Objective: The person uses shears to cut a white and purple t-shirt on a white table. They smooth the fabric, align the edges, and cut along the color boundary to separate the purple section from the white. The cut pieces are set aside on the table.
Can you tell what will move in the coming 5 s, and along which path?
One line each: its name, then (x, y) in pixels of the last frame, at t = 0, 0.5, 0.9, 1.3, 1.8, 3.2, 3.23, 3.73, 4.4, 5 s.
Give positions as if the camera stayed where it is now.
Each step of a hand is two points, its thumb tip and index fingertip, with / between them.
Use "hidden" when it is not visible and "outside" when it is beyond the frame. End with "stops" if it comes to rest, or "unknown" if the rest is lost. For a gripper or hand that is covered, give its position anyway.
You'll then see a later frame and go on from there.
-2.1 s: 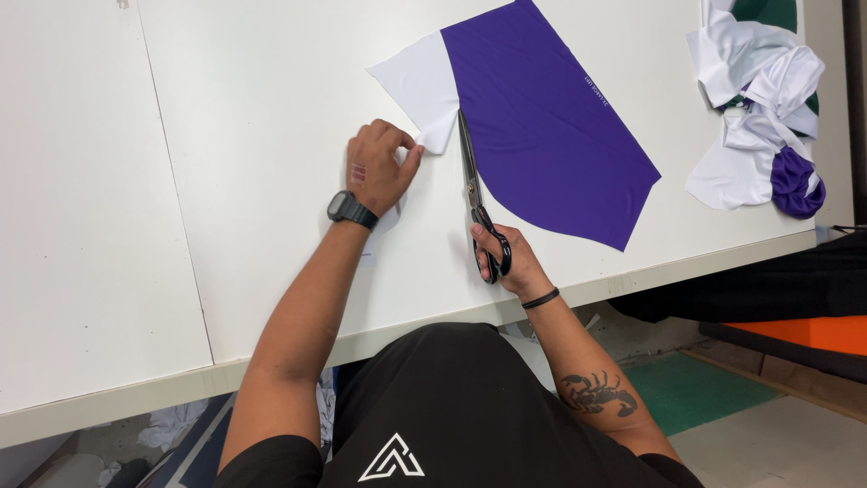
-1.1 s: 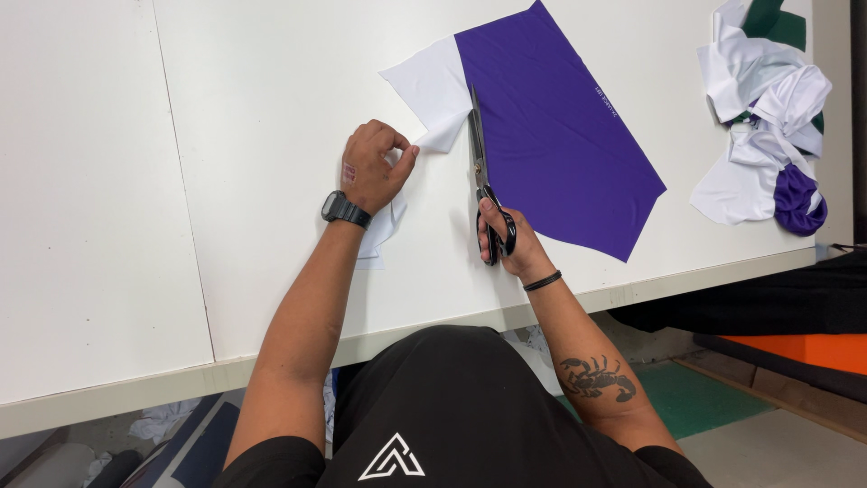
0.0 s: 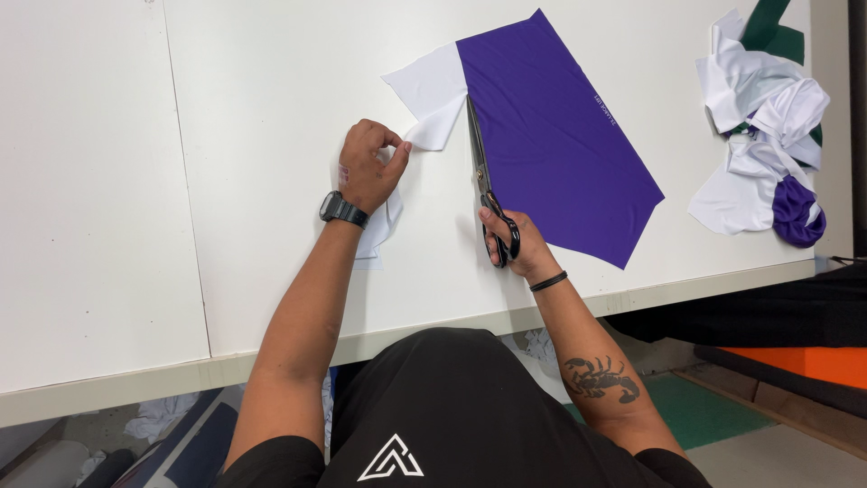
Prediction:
black shears: (485, 187) (489, 179) (484, 164) (485, 161) (485, 161) (488, 135) (487, 135) (488, 134) (492, 134) (494, 126)
left hand: (406, 144)/(396, 149) (390, 144)/(380, 151) (389, 144)/(380, 152) (388, 145)/(379, 153) (387, 142)/(378, 150) (364, 133)/(356, 141) stops
right hand: (482, 208)/(491, 232) (498, 192)/(491, 224) (490, 175)/(487, 208) (489, 173)/(487, 205) (487, 178)/(491, 208) (493, 147)/(492, 183) (493, 147)/(491, 182) (492, 147)/(496, 180) (492, 149)/(503, 180) (501, 139)/(502, 174)

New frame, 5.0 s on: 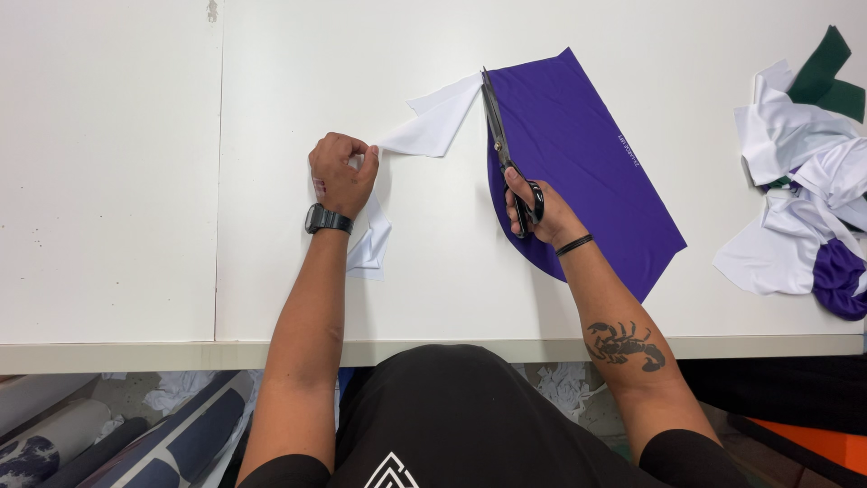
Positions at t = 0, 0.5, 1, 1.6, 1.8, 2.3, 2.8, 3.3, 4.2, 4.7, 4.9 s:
black shears: (504, 156) (500, 149) (501, 147) (535, 225) (552, 265) (555, 194) (709, 192) (783, 260) (561, 210) (713, 200) (817, 268)
white fabric offcut: (433, 123) (431, 123) (430, 124) (356, 198) (344, 208) (366, 254) hidden hidden hidden hidden hidden
purple and white South Cavite fabric: (824, 262) (824, 262) (824, 262) (824, 262) (824, 262) (824, 262) (824, 262) (824, 262) (588, 226) (579, 222) (628, 253)
left hand: (374, 147)/(367, 155) (374, 147)/(366, 155) (375, 148)/(367, 155) (332, 260)/(318, 250) (365, 285)/(332, 227) (383, 257)/(386, 239) (585, 377)/(601, 352) (751, 366)/(777, 335) (442, 243)/(428, 222) (482, 191)/(479, 183) (453, 207)/(448, 196)
right hand: (508, 169)/(510, 203) (502, 162)/(509, 196) (502, 159)/(509, 192) (542, 260)/(528, 273) (538, 293)/(536, 308) (531, 237)/(549, 244) (673, 228)/(684, 231) (737, 283)/(759, 287) (597, 251)/(603, 229) (721, 236)/(735, 225) (783, 292)/(795, 275)

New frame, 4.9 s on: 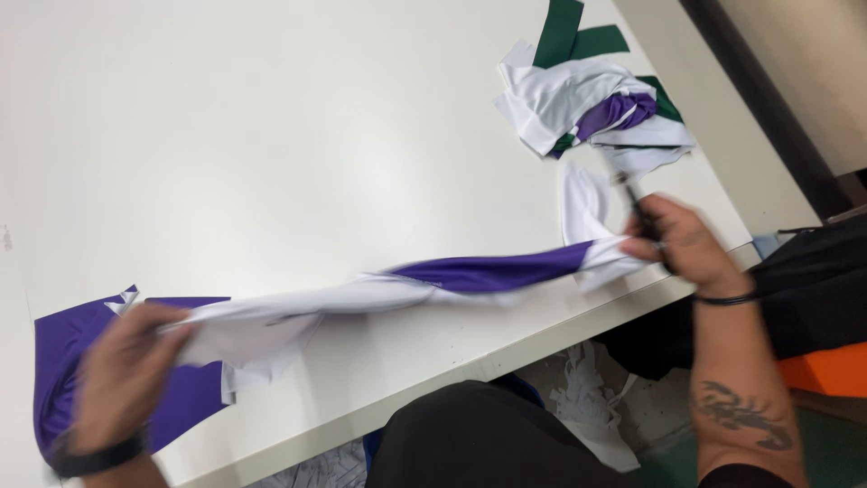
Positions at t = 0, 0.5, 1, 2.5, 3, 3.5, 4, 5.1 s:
black shears: (637, 207) (582, 107) (544, 227) (599, 99) (581, 169) (549, 177) (533, 254) (434, 76)
purple and white South Cavite fabric: (420, 285) (399, 272) (372, 271) (378, 246) (371, 270) (367, 277) (391, 261) (358, 238)
left hand: (191, 328)/(189, 318) (170, 291)/(160, 284) (141, 313)/(140, 295) (266, 262)/(224, 236) (304, 351)/(293, 319) (300, 337)/(292, 312) (415, 183)/(401, 157) (248, 235)/(249, 223)
right hand: (619, 247)/(624, 223) (580, 165)/(603, 151) (559, 251)/(571, 243) (579, 154)/(603, 139) (586, 215)/(592, 201) (569, 205)/(582, 194) (546, 271)/(559, 251) (434, 109)/(448, 89)

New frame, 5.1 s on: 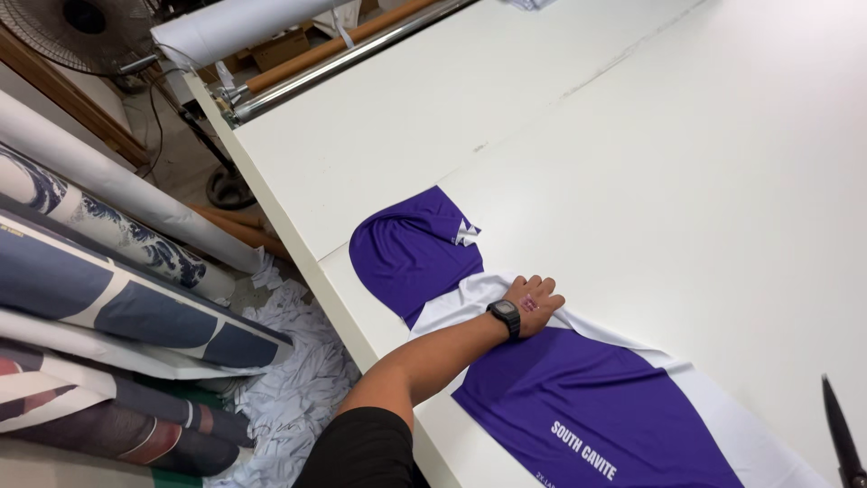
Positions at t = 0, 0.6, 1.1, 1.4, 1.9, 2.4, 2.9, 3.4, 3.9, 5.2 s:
black shears: (840, 434) (855, 461) outside outside outside (390, 447) (395, 448) (403, 445) stops
purple and white South Cavite fabric: (589, 400) (616, 378) (606, 382) (592, 389) (517, 345) stops
left hand: (551, 304)/(560, 299) (550, 276)/(549, 275) (475, 342)/(486, 314) (455, 361)/(468, 328) (423, 360)/(449, 331) (432, 366)/(459, 340) stops
right hand: (794, 444)/(836, 458) (805, 486)/outside outside outside outside (345, 466)/(338, 472) (355, 460)/(350, 475) (367, 462)/(362, 477) (368, 457)/(359, 476) (374, 464)/(366, 487)

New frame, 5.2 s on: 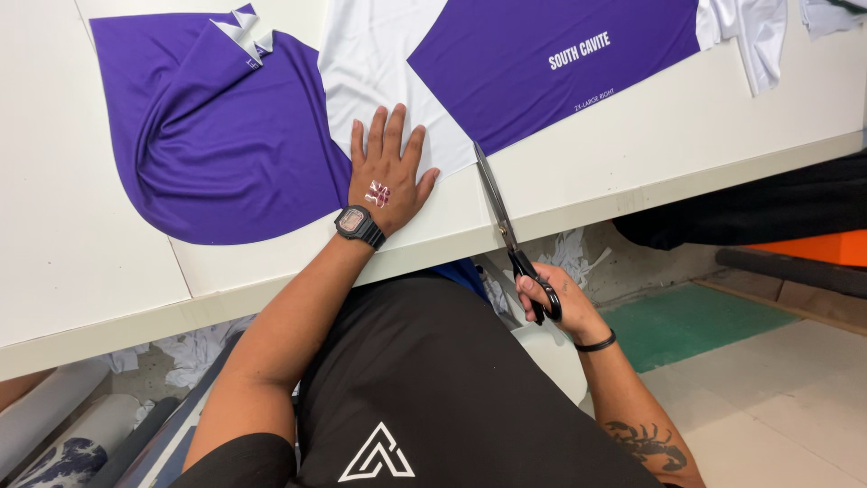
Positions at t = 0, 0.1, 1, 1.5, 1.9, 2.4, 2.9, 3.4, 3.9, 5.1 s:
black shears: (508, 237) (514, 236) (532, 200) (532, 196) (535, 194) (535, 194) (522, 172) stops
left hand: (434, 171)/(419, 126) (436, 171)/(422, 127) (458, 168)/(438, 127) (457, 167)/(437, 127) (457, 165)/(437, 126) (459, 165)/(438, 125) (456, 162)/(422, 124) (458, 161)/(423, 125) (454, 161)/(423, 125) (451, 149)/(414, 110)
right hand: (518, 277)/(521, 291) (524, 276)/(528, 289) (555, 239)/(565, 249) (553, 235)/(564, 245) (558, 232)/(571, 241) (555, 231)/(573, 238) (546, 203)/(556, 218) (541, 203)/(552, 218) (543, 199)/(552, 215) (535, 192)/(541, 215)

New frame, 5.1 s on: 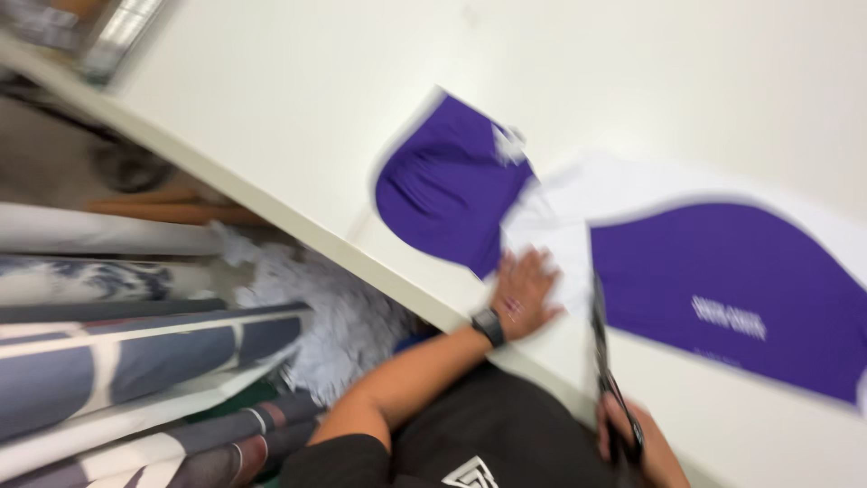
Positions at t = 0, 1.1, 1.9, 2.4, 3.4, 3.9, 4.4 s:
black shears: (604, 369) (601, 342) (599, 328) (597, 330) (598, 309) stops
right hand: (608, 396)/(599, 422) (602, 380)/(601, 404) (602, 363)/(601, 388) (599, 360)/(599, 388) (600, 334)/(595, 361) stops

